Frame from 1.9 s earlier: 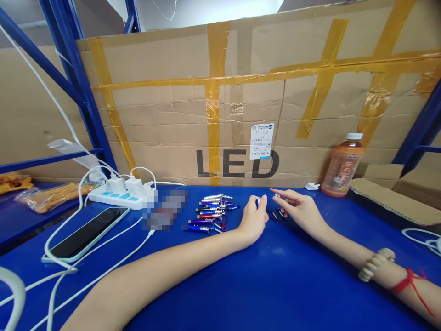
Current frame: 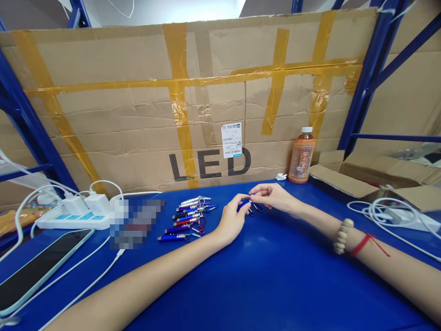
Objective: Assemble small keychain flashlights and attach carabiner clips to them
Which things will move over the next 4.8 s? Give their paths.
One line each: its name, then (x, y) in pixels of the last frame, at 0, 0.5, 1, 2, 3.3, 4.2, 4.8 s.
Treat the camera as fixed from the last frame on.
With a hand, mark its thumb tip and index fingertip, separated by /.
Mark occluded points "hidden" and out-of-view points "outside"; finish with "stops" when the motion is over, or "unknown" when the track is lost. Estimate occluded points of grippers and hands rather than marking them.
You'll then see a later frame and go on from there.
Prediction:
left hand: (250, 203)/(254, 200) (250, 204)/(254, 207) (251, 208)/(249, 212) (248, 202)/(254, 201) (246, 204)/(247, 209) (243, 199)/(249, 196) (241, 197)/(246, 195)
right hand: (248, 197)/(246, 196) (253, 204)/(256, 205) (251, 208)/(256, 210) (247, 205)/(251, 213) (246, 202)/(255, 209) (247, 195)/(250, 203) (249, 213)/(250, 210)

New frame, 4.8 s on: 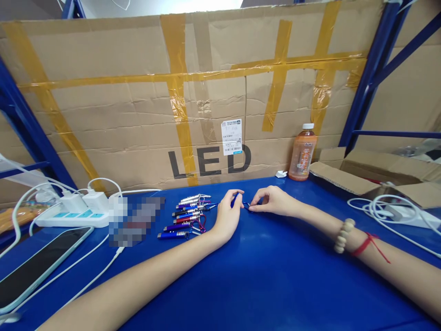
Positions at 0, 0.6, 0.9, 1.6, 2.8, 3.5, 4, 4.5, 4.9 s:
blue keychain flashlight: (234, 200) (251, 209) (250, 205) (241, 200) (238, 196) (230, 193) (230, 194) (232, 194) (236, 195)
small blue carabiner clip: hidden hidden hidden (253, 197) (248, 194) (263, 193) hidden hidden hidden
left hand: (240, 194)/(246, 192) (260, 206)/(268, 212) (259, 205)/(264, 208) (250, 198)/(254, 194) (245, 193)/(249, 195) (238, 189)/(241, 191) (239, 189)/(241, 192) (241, 190)/(243, 193) (244, 190)/(245, 194)
right hand: (249, 210)/(250, 208) (250, 191)/(251, 191) (251, 186)/(249, 184) (252, 191)/(247, 188) (243, 196)/(242, 194) (261, 195)/(265, 197) unknown

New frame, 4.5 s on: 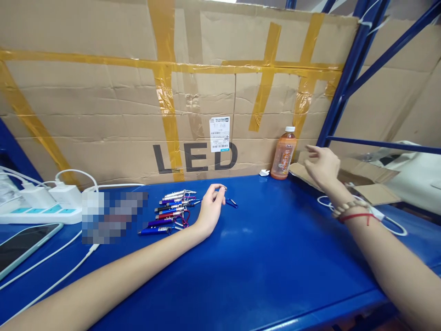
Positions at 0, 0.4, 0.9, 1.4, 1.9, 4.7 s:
blue keychain flashlight: (216, 190) (219, 191) (220, 191) (223, 196) (225, 196) (245, 209)
left hand: (225, 187)/(227, 190) (227, 187)/(229, 191) (228, 187)/(230, 191) (229, 193)/(233, 192) (228, 195)/(233, 193) (262, 241)/(266, 250)
right hand: (301, 160)/(304, 149) (229, 195)/(224, 192) (230, 192)/(222, 191) (229, 189)/(227, 190) (231, 188)/(231, 187) (318, 177)/(317, 176)

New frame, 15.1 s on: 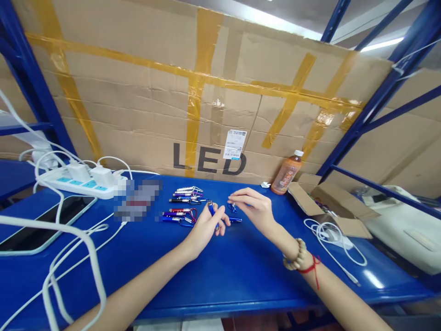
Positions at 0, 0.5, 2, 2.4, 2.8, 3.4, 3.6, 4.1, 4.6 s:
blue keychain flashlight: (235, 220) (235, 220) (235, 220) (235, 220) (235, 220) (235, 220) (235, 220) (219, 221) (198, 211)
blue keychain flashlight: (213, 214) (211, 212) (220, 215) (226, 214) (207, 201) hidden hidden hidden hidden
blue carabiner clip with cap: (232, 208) (232, 208) (232, 208) (232, 208) (232, 208) (232, 208) (232, 208) (232, 208) (209, 213)
left hand: (229, 204)/(220, 214) (231, 206)/(220, 216) (226, 214)/(225, 222) (228, 216)/(226, 229) (204, 200)/(212, 198) (190, 202)/(196, 203) (201, 199)/(206, 199) (223, 213)/(227, 210) (201, 207)/(203, 205)
right hand: (234, 201)/(227, 201) (227, 211)/(221, 215) (236, 210)/(229, 207) (234, 214)/(225, 210) (234, 208)/(229, 194) (243, 199)/(238, 196) (237, 204)/(233, 199) (225, 222)/(220, 211) (214, 210)/(207, 209)

